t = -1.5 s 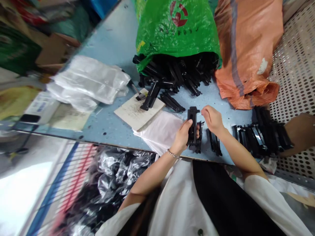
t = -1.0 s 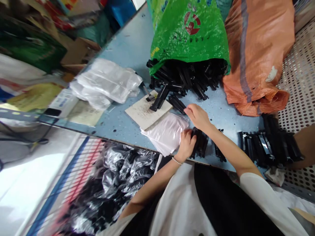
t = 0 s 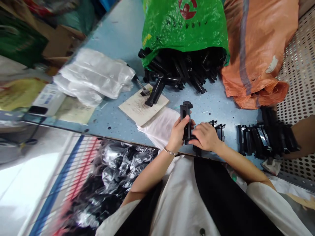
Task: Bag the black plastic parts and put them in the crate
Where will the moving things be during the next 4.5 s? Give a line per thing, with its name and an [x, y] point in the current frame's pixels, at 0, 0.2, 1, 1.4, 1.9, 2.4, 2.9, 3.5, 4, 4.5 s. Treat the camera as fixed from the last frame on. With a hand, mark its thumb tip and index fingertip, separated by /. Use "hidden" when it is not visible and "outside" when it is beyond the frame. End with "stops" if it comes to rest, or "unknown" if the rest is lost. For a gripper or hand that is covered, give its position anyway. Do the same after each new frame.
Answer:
black plastic part: [197, 151] [197, 151] [197, 151] [197, 151] [197, 151] [197, 151] [197, 151] [197, 151] [197, 151] [190, 133]
black plastic part: [186, 121] [183, 122] [194, 121] [189, 127] [181, 138] [170, 163] [204, 130] [171, 145] [128, 163] hidden
small clear plastic bag: [160, 128] [160, 128] [160, 128] [160, 128] [160, 128] [160, 128] [162, 129] [159, 134] [123, 165] [104, 158]
left hand: [190, 115]/[192, 115] [187, 118]/[180, 113] [198, 115]/[200, 113] [192, 121]/[192, 121] [184, 131]/[186, 132] [179, 151]/[185, 163] [172, 133]/[170, 136] [157, 139]/[166, 129] [134, 174]/[139, 166] [125, 156]/[129, 157]
right hand: [189, 137]/[193, 134] [187, 136]/[190, 138] [211, 118]/[206, 123] [197, 118]/[194, 127] [192, 139]/[194, 135] [185, 153]/[179, 144] [208, 142]/[205, 142] [181, 143]/[173, 154] [184, 145]/[175, 144] [201, 122]/[195, 120]

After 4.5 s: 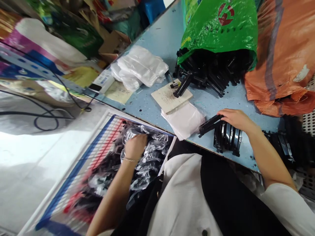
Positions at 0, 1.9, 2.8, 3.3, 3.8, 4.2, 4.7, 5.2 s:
black plastic part: [219, 136] [214, 138] [201, 131] [128, 131] hidden hidden hidden hidden
black plastic part: [228, 136] [228, 136] [228, 136] [228, 136] [227, 134] [222, 117] [204, 130] [200, 131]
small clear plastic bag: [184, 120] [184, 120] [186, 118] [132, 132] [132, 129] hidden hidden hidden
left hand: [149, 137]/[151, 139] [152, 133]/[153, 137] [187, 127]/[196, 120] [148, 147]/[151, 146] [161, 128]/[163, 128] [191, 121]/[189, 122] [188, 124]/[193, 116] [186, 126]/[194, 114]
right hand: [221, 117]/[215, 116] [217, 126]/[212, 126] [202, 137]/[199, 139] [221, 132]/[211, 128] [232, 124]/[222, 124] [227, 127]/[225, 127] [208, 141]/[207, 141] [203, 140]/[202, 140]

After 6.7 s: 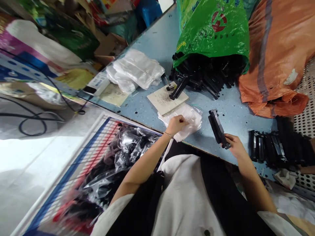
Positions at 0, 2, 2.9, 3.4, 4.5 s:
black plastic part: [179, 88] [179, 88] [216, 117] [219, 111] [246, 117]
left hand: [188, 123]/[185, 124] [160, 143]/[158, 140] [221, 111]/[219, 115] [217, 105]/[214, 105] [224, 114]/[216, 101]
right hand: [221, 138]/[220, 139] [204, 137]/[202, 136] [222, 107]/[219, 110] [220, 122]/[217, 131] [230, 107]/[227, 101]

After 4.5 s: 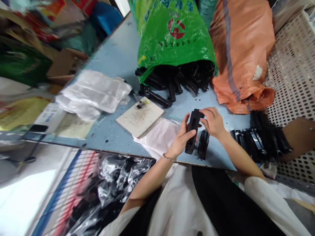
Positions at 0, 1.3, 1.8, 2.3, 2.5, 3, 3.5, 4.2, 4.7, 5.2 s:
black plastic part: [193, 131] [198, 143] stops
black plastic part: hidden [182, 111] [183, 126] [190, 143] [200, 144] stops
black plastic part: hidden hidden hidden hidden hidden [195, 116] [192, 136] [185, 147] hidden hidden
black plastic part: hidden hidden hidden hidden hidden [177, 104] [177, 104] [182, 118] [194, 132] [182, 128]
left hand: [195, 130]/[188, 114] [185, 107]/[184, 106] [185, 117]/[189, 122] [190, 137]/[186, 129] [189, 139]/[186, 128] [188, 111]/[191, 106] [195, 125]/[194, 117] [180, 140]/[178, 133] [196, 127]/[192, 116] [183, 120]/[185, 117]
right hand: [201, 121]/[198, 113] [193, 130]/[190, 126] [191, 120]/[190, 123] [197, 92]/[198, 90] [202, 81]/[204, 83] [205, 128]/[204, 132] [191, 116]/[196, 118] [189, 117]/[189, 113] [204, 125]/[204, 125] [191, 143]/[193, 139]

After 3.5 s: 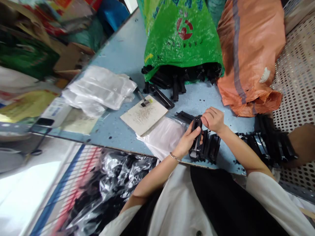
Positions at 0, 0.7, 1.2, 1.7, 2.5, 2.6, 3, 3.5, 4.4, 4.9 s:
black plastic part: [196, 138] [187, 148] hidden hidden [196, 133] stops
black plastic part: [184, 118] [186, 118] [199, 134] [186, 129] [190, 133] [191, 133] [193, 135] [182, 145] [168, 140] hidden
small clear plastic bag: [162, 137] [162, 137] [162, 137] [162, 137] [162, 137] [162, 137] [163, 136] [162, 138] [168, 141] [65, 193]
left hand: [200, 127]/[199, 119] [183, 140]/[181, 134] [201, 129]/[197, 117] [188, 121]/[189, 118] unknown
right hand: [196, 118]/[201, 119] [192, 118]/[192, 114] [209, 128]/[208, 127] [195, 145]/[197, 141] [219, 141]/[219, 134] [206, 147]/[207, 137] [197, 149]/[195, 146] [192, 150]/[185, 154] [172, 159]/[173, 159] [197, 124]/[188, 125]

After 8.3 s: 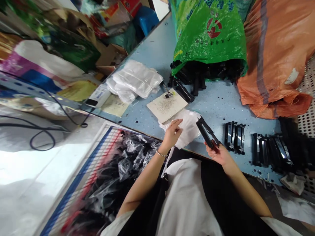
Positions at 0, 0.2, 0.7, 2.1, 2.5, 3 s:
black plastic part: [229, 136] [229, 136] [229, 136] [229, 136] [216, 138] [207, 133]
small clear plastic bag: [183, 127] [184, 128] [182, 128] [141, 146] hidden hidden
left hand: [181, 129]/[183, 121] [183, 127]/[183, 120] [186, 124]/[184, 121] [146, 155]/[150, 150] [187, 118]/[188, 118] [188, 124]/[188, 126]
right hand: [210, 142]/[207, 143] [217, 145]/[214, 146] [209, 146]/[204, 150] [229, 132]/[223, 128] [222, 132]/[217, 129] [214, 143]/[211, 146]

